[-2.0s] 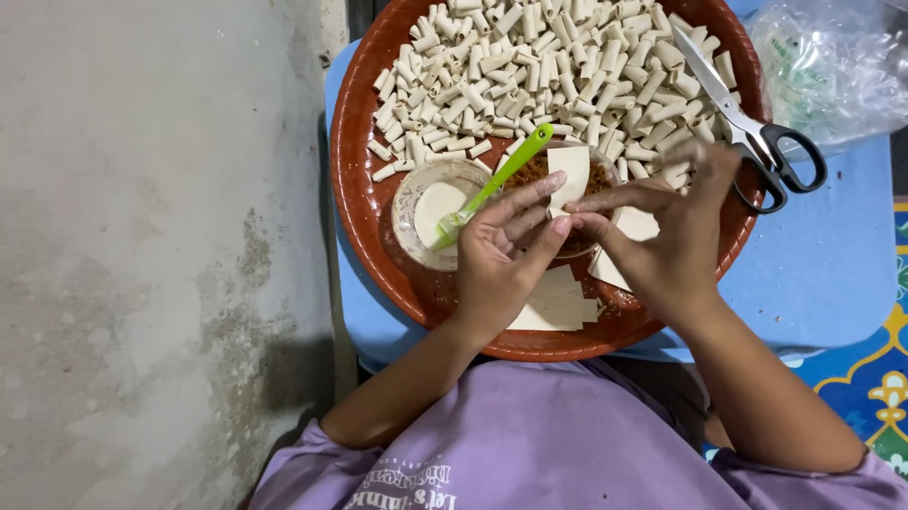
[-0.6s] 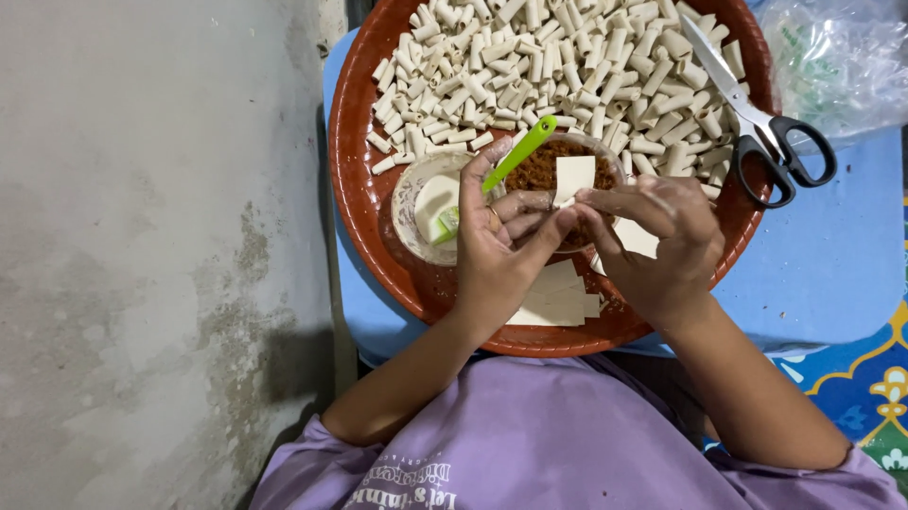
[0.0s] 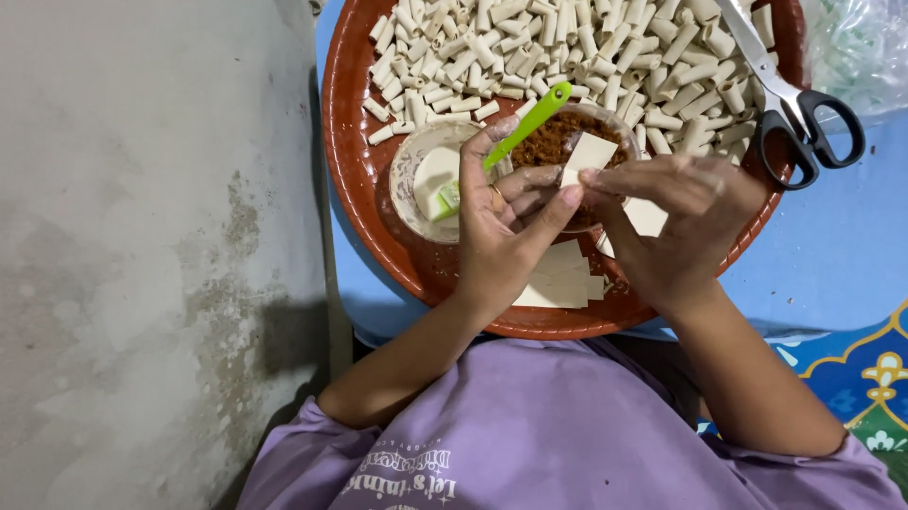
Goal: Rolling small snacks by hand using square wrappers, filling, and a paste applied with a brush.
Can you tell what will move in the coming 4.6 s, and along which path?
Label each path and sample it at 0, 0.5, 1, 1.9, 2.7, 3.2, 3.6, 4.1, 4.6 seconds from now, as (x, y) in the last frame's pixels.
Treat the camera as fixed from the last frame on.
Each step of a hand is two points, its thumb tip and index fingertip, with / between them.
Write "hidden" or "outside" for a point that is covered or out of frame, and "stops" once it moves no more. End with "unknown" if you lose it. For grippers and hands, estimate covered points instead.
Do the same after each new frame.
small cream wrapper for a snack roll: (586, 162) (582, 169) (584, 192) (594, 208) (531, 199) (313, 183) (305, 189) (307, 202) (303, 202)
left hand: (572, 202)/(508, 125) (571, 192)/(501, 131) (578, 206)/(509, 122) (578, 216)/(536, 128) (517, 199)/(473, 139) (296, 182)/(267, 171) (288, 181)/(268, 171) (298, 201)/(276, 182) (291, 205)/(257, 194)
right hand: (592, 187)/(593, 178) (588, 188)/(662, 157) (580, 200)/(597, 170) (563, 212)/(664, 199) (708, 172)/(852, 154) unknown

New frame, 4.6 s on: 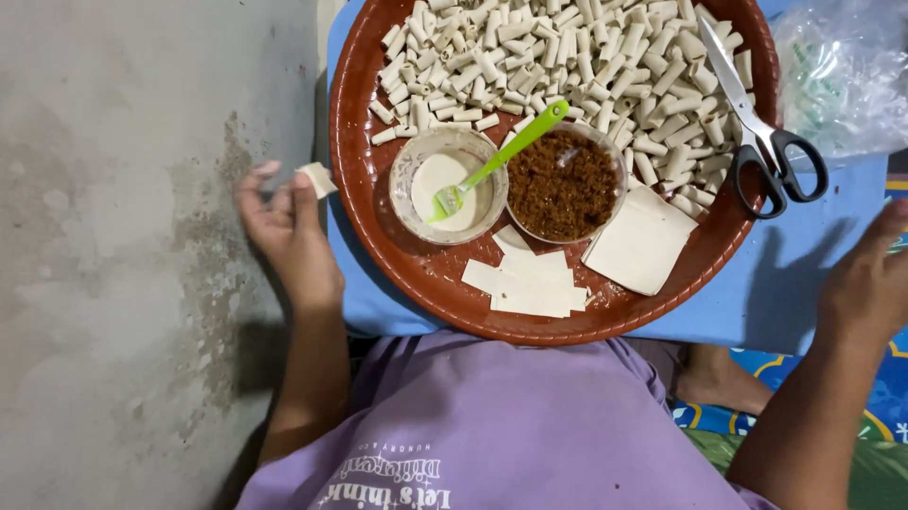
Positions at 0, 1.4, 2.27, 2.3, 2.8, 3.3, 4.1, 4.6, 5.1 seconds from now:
small cream wrapper for a snack roll: (318, 180) (483, 160) (435, 150) (433, 148) (446, 142) (457, 149) (466, 149) stops
green pastry brush: (499, 159) (499, 159) (547, 187) (546, 187) (580, 157) (620, 174) (627, 168) (641, 178) (628, 185)
left hand: (306, 182)/(273, 166) (479, 170)/(406, 131) (440, 162)/(365, 136) (434, 160)/(360, 135) (445, 148)/(361, 112) (456, 151)/(368, 106) (461, 162)/(383, 113) (461, 164)/(392, 117) (464, 165)/(400, 118)
right hand: (902, 210)/(892, 216) (548, 174)/(585, 89) (566, 192)/(559, 185) (570, 195)/(564, 187) (604, 148)/(618, 139) (685, 181)/(682, 161) (680, 164)/(679, 148) (704, 172)/(703, 156) (693, 176)/(688, 159)

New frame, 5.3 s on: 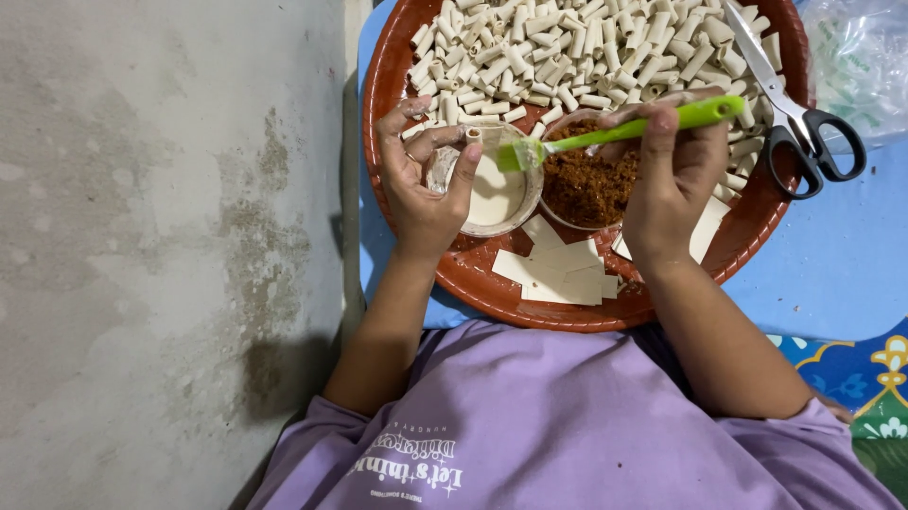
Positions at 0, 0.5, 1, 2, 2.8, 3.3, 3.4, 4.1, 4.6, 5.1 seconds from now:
small cream wrapper for a snack roll: (478, 136) (478, 139) (476, 135) (548, 159) (550, 150) (549, 149) (545, 147) (553, 163) (574, 183) (572, 201)
green pastry brush: (617, 133) (614, 127) (579, 140) hidden (572, 138) stops
black-handled scissors: (787, 109) (787, 109) (787, 109) (787, 109) (787, 109) (787, 109) (787, 109) (756, 67) (760, 81) (698, 192)
left hand: (478, 150)/(420, 105) (479, 151)/(421, 105) (479, 149)/(413, 103) (543, 181)/(470, 104) (538, 167)/(470, 94) (529, 160)/(473, 91) (529, 158)/(475, 90) (553, 182)/(490, 119) (568, 205)/(513, 152) (577, 220)/(557, 182)
right hand: (662, 113)/(654, 107) (668, 102)/(651, 102) (598, 111)/(608, 93) (562, 160)/(603, 104) (570, 178)/(566, 135) (587, 199)/(552, 139) (583, 195)/(548, 142) (773, 102)/(780, 55) (773, 101)/(768, 71) (688, 182)/(681, 181)

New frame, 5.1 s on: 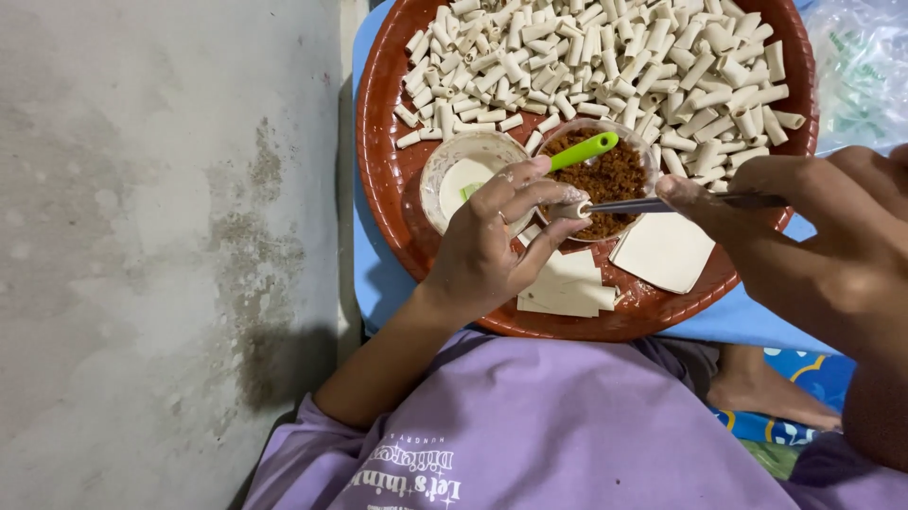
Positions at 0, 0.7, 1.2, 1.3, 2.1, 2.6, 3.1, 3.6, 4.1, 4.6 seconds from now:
small cream wrapper for a snack roll: (573, 210) (583, 212) (581, 213) (583, 214) (546, 183) (557, 191) (561, 194) (559, 190) (586, 197) (588, 204)
black-handled scissors: (702, 203) (705, 211) (712, 213) (712, 213) (746, 177) (715, 204) (730, 209) (810, 117) (810, 156) (810, 156)
left hand: (577, 229)/(558, 191) (579, 228)/(556, 173) (576, 228)/(552, 173) (577, 230)/(553, 172) (546, 193)/(531, 134) (550, 200)/(550, 165) (557, 208)/(553, 172) (552, 201)/(532, 167) (573, 206)/(555, 170) (577, 216)/(562, 177)
right hand: (691, 192)/(685, 193) (693, 211)/(675, 191) (717, 220)/(677, 199) (732, 232)/(672, 192) (765, 172)/(746, 162) (713, 195)/(683, 178) (741, 218)/(681, 180) (801, 132)/(801, 85) (670, 176)/(680, 157) (597, 221)/(623, 165)

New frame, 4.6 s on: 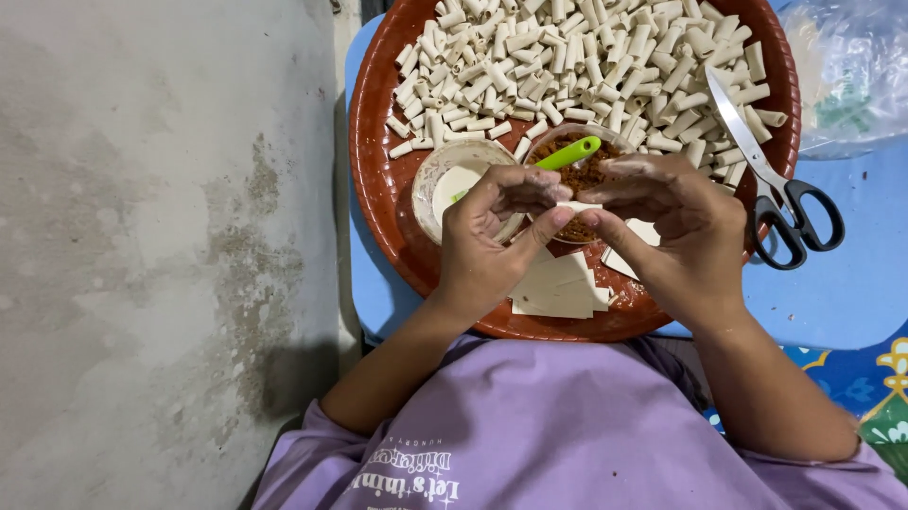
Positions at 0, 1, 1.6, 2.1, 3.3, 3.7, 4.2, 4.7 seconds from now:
small cream wrapper for a snack roll: (577, 210) (602, 179) hidden hidden hidden hidden hidden hidden
green pastry brush: (543, 164) (543, 164) (543, 164) (543, 164) (543, 164) (543, 164) (498, 199) (514, 153)
flat cream wrapper strip: hidden hidden (535, 286) (535, 286) (521, 282) (488, 267) (410, 188) (486, 230)
left hand: (567, 221)/(551, 183) (553, 203)/(528, 159) (518, 199)/(501, 189) (523, 197)/(513, 188) (529, 285)/(530, 261) (492, 273)/(508, 263) (410, 190)/(369, 157) (476, 244)/(475, 244)
right hand: (587, 226)/(611, 170) (618, 187)/(668, 134) (708, 46)/(747, 9) (568, 289)/(561, 269) (549, 301)/(543, 286) (567, 216)/(662, 146) (510, 203)/(497, 184) (614, 168)/(591, 141)

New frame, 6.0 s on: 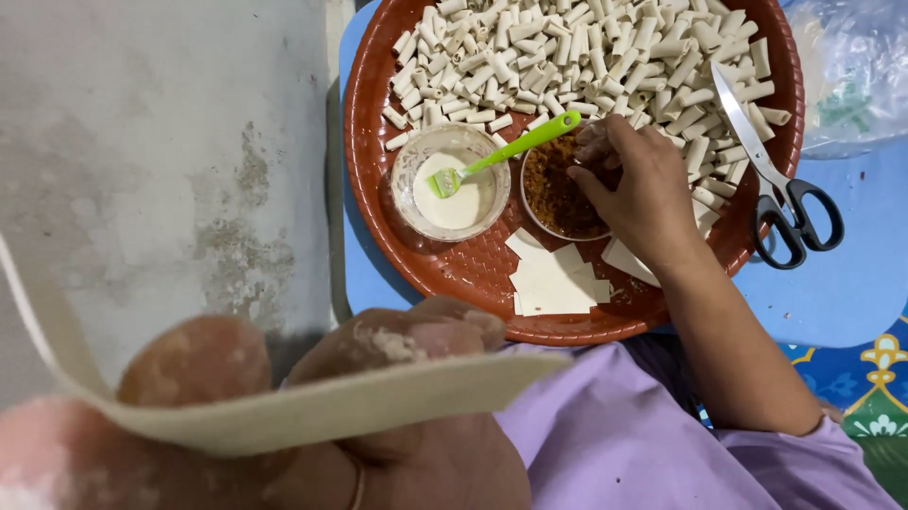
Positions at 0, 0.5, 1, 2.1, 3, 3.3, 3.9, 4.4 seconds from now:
flat cream wrapper strip: hidden (427, 158) (517, 172) (581, 153) (586, 152) (590, 155) (588, 151) (585, 157)
right hand: (581, 178)/(597, 139) (577, 182)/(581, 148) (563, 193)/(576, 141) (597, 180)/(653, 108) (604, 185)/(627, 128) (615, 183)/(630, 142) (614, 184)/(634, 132) (610, 188)/(659, 129)

